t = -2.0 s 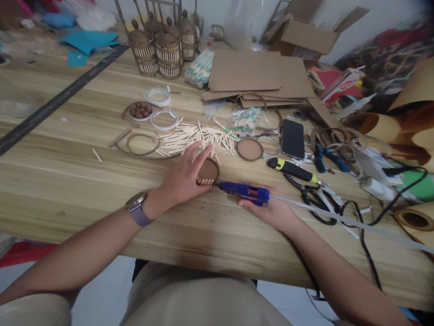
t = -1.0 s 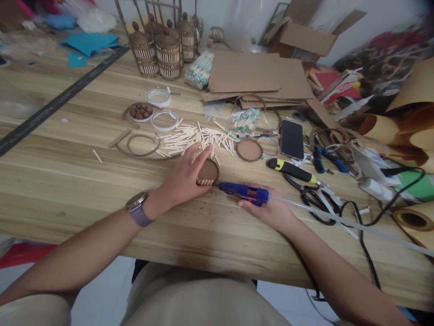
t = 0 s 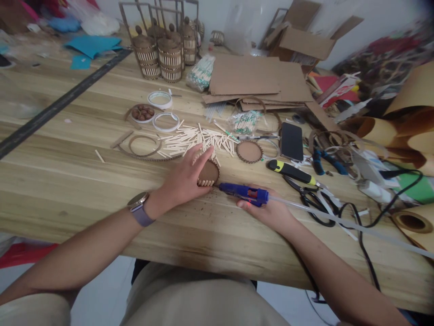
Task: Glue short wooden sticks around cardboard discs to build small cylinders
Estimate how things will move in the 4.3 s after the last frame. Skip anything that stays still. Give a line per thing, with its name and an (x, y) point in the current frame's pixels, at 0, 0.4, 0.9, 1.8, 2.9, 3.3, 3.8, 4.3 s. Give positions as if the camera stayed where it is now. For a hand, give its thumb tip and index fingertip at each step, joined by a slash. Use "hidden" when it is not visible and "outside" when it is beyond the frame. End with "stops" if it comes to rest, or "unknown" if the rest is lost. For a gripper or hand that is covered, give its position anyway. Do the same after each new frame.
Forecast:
blue hot glue gun: (250, 194) (254, 188) (245, 202) (240, 202) stops
short wooden stick: hidden hidden hidden (226, 159) (229, 161) (229, 163) (229, 171) (231, 167)
right hand: (234, 200)/(240, 200) (238, 196)/(239, 196) (244, 207)/(251, 223) (231, 164)/(223, 166) (235, 168)/(233, 168) (236, 168)/(232, 167) (234, 171)/(235, 171) (236, 169)/(235, 170)

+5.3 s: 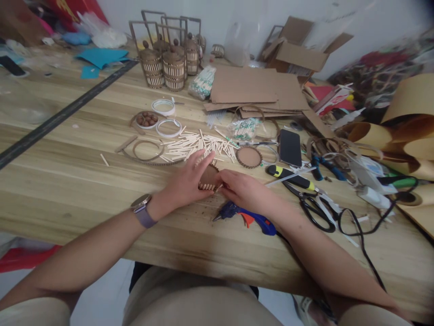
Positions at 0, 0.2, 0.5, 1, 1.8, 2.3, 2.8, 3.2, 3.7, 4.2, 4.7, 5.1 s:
blue hot glue gun: (237, 209) (237, 209) (237, 209) (237, 209) (241, 205) (246, 201) (267, 170) (252, 185) (251, 193) stops
right hand: (222, 188)/(215, 187) (222, 187)/(212, 182) (219, 186)/(209, 182) (220, 186)/(211, 185) (248, 210)/(257, 211) (260, 217)/(258, 211) (263, 187)/(263, 177) (242, 197)/(243, 197) (242, 202)/(235, 199) stops

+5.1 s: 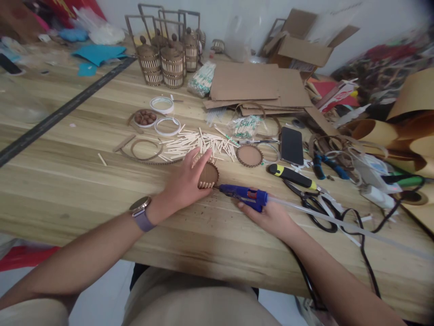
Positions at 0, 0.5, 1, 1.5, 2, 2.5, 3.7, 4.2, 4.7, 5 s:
blue hot glue gun: (249, 195) (258, 191) (240, 205) (240, 205) (240, 205) (240, 205) (240, 205) (240, 201) (256, 198) (280, 180)
short wooden stick: hidden hidden hidden (219, 157) (220, 183) (216, 183) (215, 184) hidden hidden hidden
right hand: (239, 202)/(234, 200) (252, 200)/(250, 212) (246, 174)/(245, 177) (226, 159)/(219, 158) (223, 183)/(219, 186) (218, 184)/(213, 186) (217, 184)/(214, 187) (250, 210)/(260, 214) (263, 217)/(272, 211) (258, 195)/(269, 198)

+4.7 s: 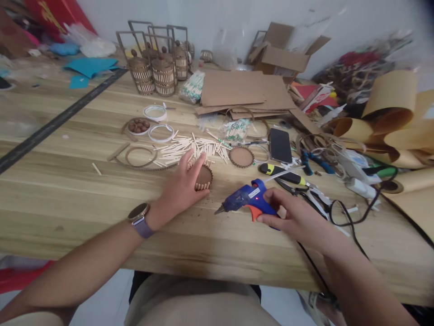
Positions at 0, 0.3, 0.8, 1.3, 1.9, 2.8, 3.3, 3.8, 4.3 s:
blue hot glue gun: (248, 197) (268, 177) (248, 184) (242, 190) (240, 192) (240, 192) (241, 197) (232, 202) (232, 202)
right hand: (256, 214)/(265, 208) (250, 193)/(261, 196) (236, 196)/(237, 196) (232, 199)/(226, 194) (231, 200)/(226, 192) (230, 200)/(227, 195) (245, 208)/(244, 217) (232, 167)/(234, 168) (229, 171)/(230, 174)

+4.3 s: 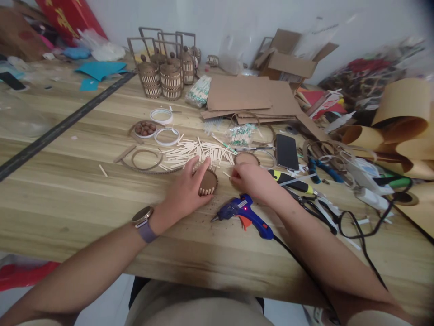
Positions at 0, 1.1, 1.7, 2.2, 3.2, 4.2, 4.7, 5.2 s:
blue hot glue gun: (239, 207) (239, 207) (239, 207) (239, 207) (239, 207) (239, 207) (241, 208) (251, 180)
short wooden stick: hidden (219, 164) (222, 184) (217, 192) (215, 191) hidden hidden hidden
right hand: (234, 177)/(235, 179) (224, 166)/(222, 168) (224, 186)/(223, 186) (221, 193)/(221, 192) (217, 191)/(221, 192) unknown

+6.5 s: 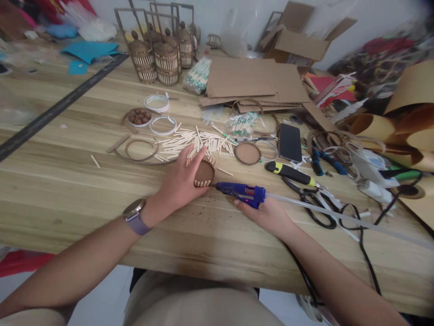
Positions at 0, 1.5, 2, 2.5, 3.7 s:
blue hot glue gun: (245, 193) (244, 194) (248, 198) (241, 206) (241, 206)
short wooden stick: hidden hidden hidden (214, 152) (214, 183)
right hand: (234, 199)/(229, 196) (232, 199)/(229, 193) (252, 204)/(247, 218) (226, 154)/(212, 154) (216, 181)/(213, 182)

